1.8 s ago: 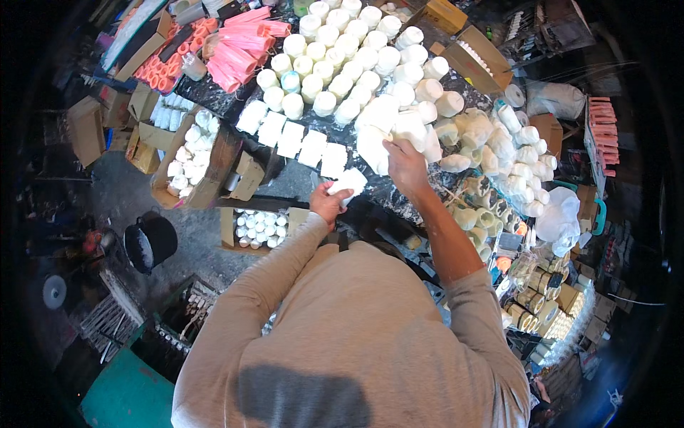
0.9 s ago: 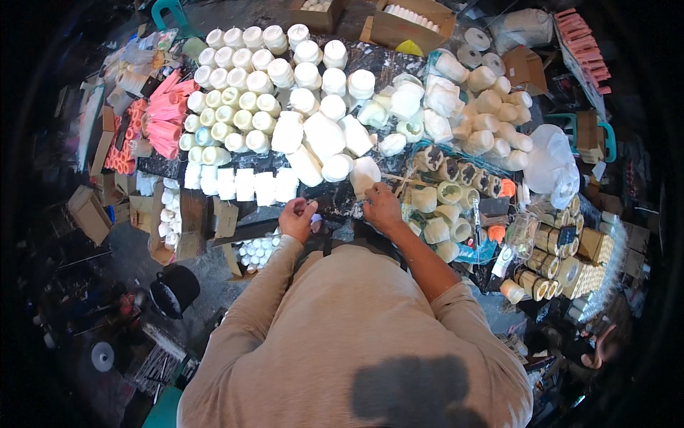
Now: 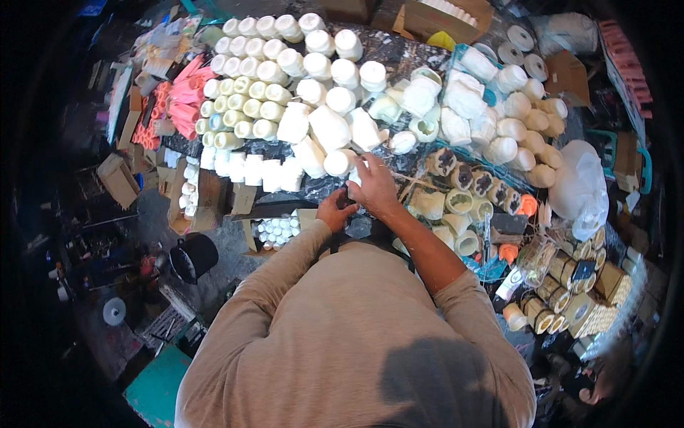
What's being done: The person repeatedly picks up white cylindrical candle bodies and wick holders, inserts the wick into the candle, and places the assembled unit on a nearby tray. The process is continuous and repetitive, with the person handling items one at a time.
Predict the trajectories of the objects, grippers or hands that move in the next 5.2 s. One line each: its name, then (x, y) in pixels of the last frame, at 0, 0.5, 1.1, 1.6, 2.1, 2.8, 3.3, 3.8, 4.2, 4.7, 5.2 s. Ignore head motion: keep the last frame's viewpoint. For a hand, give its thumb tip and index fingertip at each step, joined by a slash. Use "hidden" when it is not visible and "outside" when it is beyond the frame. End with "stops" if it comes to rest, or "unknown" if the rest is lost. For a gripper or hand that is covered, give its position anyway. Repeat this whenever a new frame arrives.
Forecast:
white rubber candle mold: (358, 177) (359, 177) (365, 179) (365, 179) (365, 179) (365, 179) (385, 164) stops
white rubber candle mold: hidden hidden (424, 139) (495, 91) (495, 99) (495, 99) (495, 99) hidden hidden hidden hidden
white rubber candle mold: hidden hidden hidden hidden (502, 78) (436, 142) (376, 232) (357, 192) (365, 194) (359, 190) (353, 190)
left hand: (354, 208)/(345, 191) (295, 131)/(277, 130) (371, 180)/(365, 156) (356, 218)/(352, 206) (343, 235)/(337, 224) (343, 220)/(333, 210) (393, 182)/(394, 180) (355, 208)/(352, 189) (361, 200)/(355, 186) (348, 186)/(348, 184) (340, 183)/(338, 186)
right hand: (351, 183)/(356, 157) (351, 185)/(353, 166) (431, 123)/(437, 113) (503, 79)/(514, 82) (509, 87)/(510, 67) (446, 152)/(450, 128) (369, 243)/(383, 221) (353, 197)/(369, 182) (376, 195)/(378, 188) (371, 186)/(369, 184) (363, 189)/(368, 187)

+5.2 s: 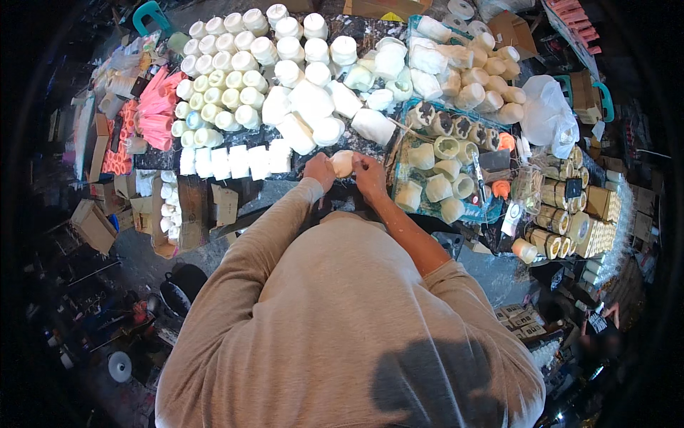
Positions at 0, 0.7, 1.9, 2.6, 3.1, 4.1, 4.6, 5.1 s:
left hand: (328, 158)/(326, 162) (334, 154)/(331, 158) (333, 171)/(329, 169) (334, 165)/(331, 169) (332, 165)/(330, 175) (328, 176)/(332, 172) (325, 168)/(331, 173) (320, 154)/(324, 155)
right hand: (352, 158)/(355, 157) (356, 156)/(357, 160) (361, 177)/(349, 151) (361, 161)/(358, 158) (363, 169)/(363, 172) (354, 175)/(356, 172) (351, 166)/(348, 161) (358, 154)/(350, 158)

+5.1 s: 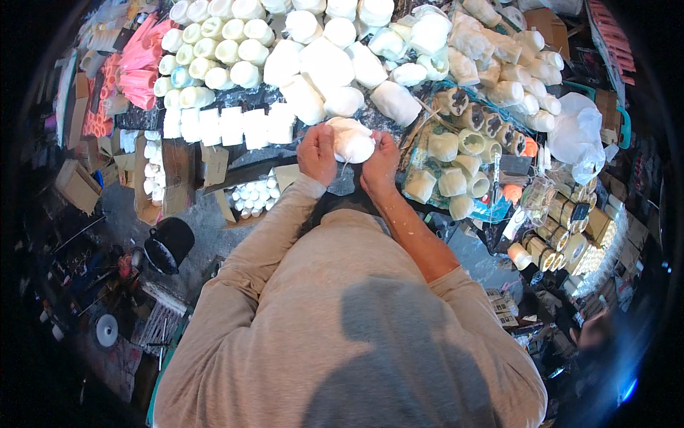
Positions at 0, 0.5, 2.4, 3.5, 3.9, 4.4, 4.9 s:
white rubber candle mold: (351, 140) (348, 129) (391, 159) (398, 164) (392, 182) (382, 184) (386, 178)
white carved candle: hidden hidden hidden (392, 221) (383, 231) (377, 228) (387, 230)
left hand: (330, 129)/(334, 129) (325, 113)/(345, 104) (323, 114)/(390, 102) (319, 96)/(380, 130) (341, 124)/(379, 147) (380, 157)/(376, 152) (386, 144)/(380, 157)
right hand: (373, 131)/(363, 135) (376, 119)/(373, 123) (453, 123)/(422, 118) (419, 170)/(420, 132) (439, 147)/(414, 152) (412, 173)/(395, 154) (424, 146)/(397, 147)

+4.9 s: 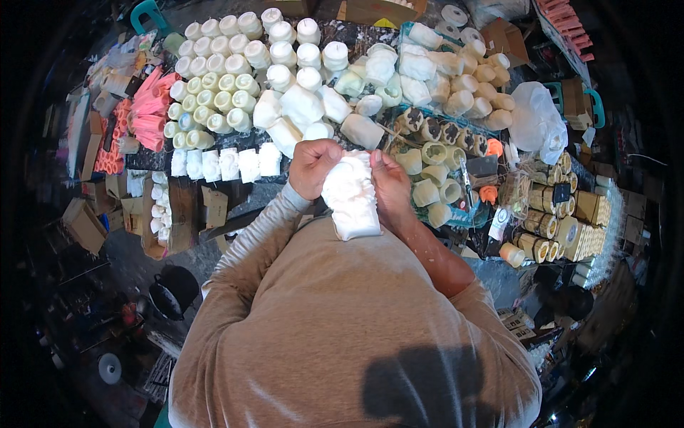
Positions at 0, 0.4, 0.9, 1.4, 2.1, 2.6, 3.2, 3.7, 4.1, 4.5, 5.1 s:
white rubber candle mold: (348, 180) (353, 171) (326, 142) (312, 129) (265, 179) (298, 174) (342, 128) (398, 103) (417, 31) (415, 38) (421, 36)
white carved candle: (356, 221) (347, 214) (357, 168) (358, 178) (345, 157) (341, 168) stops
left hand: (341, 149)/(342, 164) (342, 142)/(343, 163) (331, 145)/(328, 139) (315, 131)/(305, 121) (258, 178)/(252, 167) (273, 180)/(291, 151) (339, 141)/(336, 122) (379, 113)/(389, 95) (336, 186)/(329, 170) (320, 196)/(306, 184) (318, 155)/(305, 133)
right hand: (375, 149)/(356, 155) (363, 143)/(346, 152) (358, 155)/(352, 139) (365, 201)/(349, 169) (334, 166)/(354, 158) (303, 178)/(295, 152) (353, 118)/(359, 108) (391, 100)/(397, 91) (423, 41)/(423, 21) (416, 42)/(417, 30) (390, 89)/(394, 79)

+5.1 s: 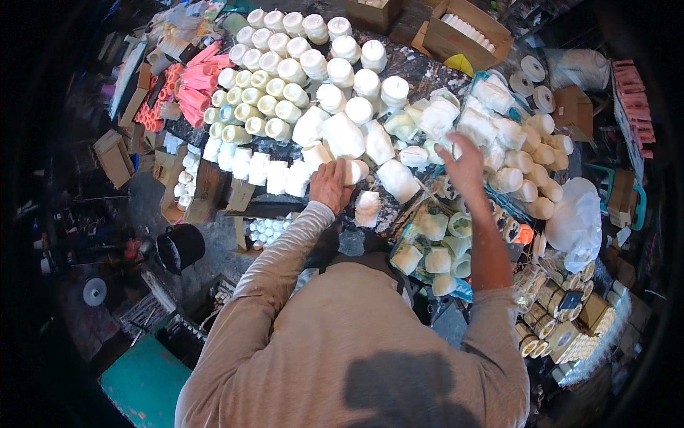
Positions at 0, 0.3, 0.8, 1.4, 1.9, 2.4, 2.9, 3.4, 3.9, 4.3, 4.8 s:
white carved candle: (368, 209) (368, 209) (368, 209) (368, 209) (367, 205) (366, 201) (326, 179) (322, 185) stops
white cylindrical candle: (354, 171) (364, 183) (298, 176) stops
cream oblong candle mold: (316, 156) (316, 156) (316, 156) (312, 165) (341, 144) (338, 150) hidden hidden hidden hidden hidden
left hand: (347, 190)/(341, 163) (362, 196)/(354, 168) (307, 187)/(293, 175) (306, 167)/(299, 161) (305, 152)/(309, 128) (304, 199)/(293, 172) (278, 184)/(292, 168) (320, 214)/(326, 194) (286, 225)/(285, 208) (279, 248)/(275, 236) (308, 230)/(306, 214)
right hand: (440, 148)/(448, 137) (382, 198)/(392, 171) (396, 138)/(406, 119) (333, 192)/(347, 171) (317, 154)/(335, 145) (354, 213)/(379, 190) (319, 191)/(343, 170) (482, 175)/(491, 164) (535, 114)/(548, 114) (530, 125)/(543, 116) (547, 139)/(552, 125)

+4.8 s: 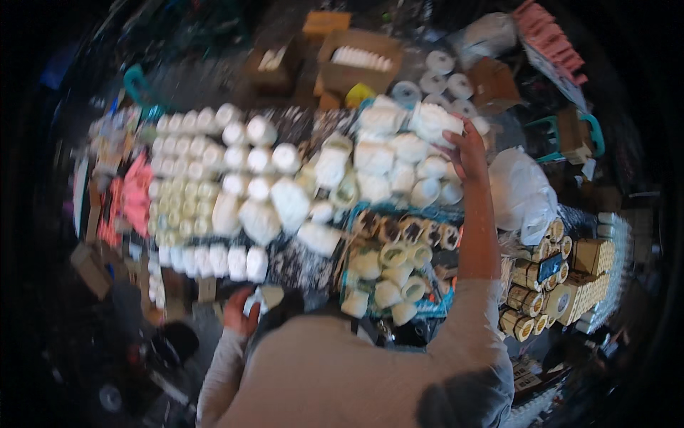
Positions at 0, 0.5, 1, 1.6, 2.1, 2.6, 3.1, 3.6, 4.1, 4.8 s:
white rubber candle mold: (436, 124) (303, 278) (304, 274) (303, 275) (305, 271) (310, 269) (297, 273) (293, 270) (302, 264) (305, 286)
left hand: (257, 305)/(251, 292) (296, 289)/(293, 268) (300, 282)/(296, 267) (295, 277)/(294, 270) (295, 269)/(294, 267) (291, 266)/(291, 268) (287, 277)/(288, 274) (291, 278)/(287, 275) (293, 280)/(287, 273) (282, 290)/(291, 276)
right hand: (444, 135)/(448, 117) (299, 287)/(310, 265) (307, 280)/(313, 272) (309, 276)/(314, 271) (319, 274)/(319, 277) (322, 271)/(322, 269) (307, 272)/(309, 264) (298, 275)/(303, 266) (316, 257)/(324, 261) (316, 280)/(313, 278)

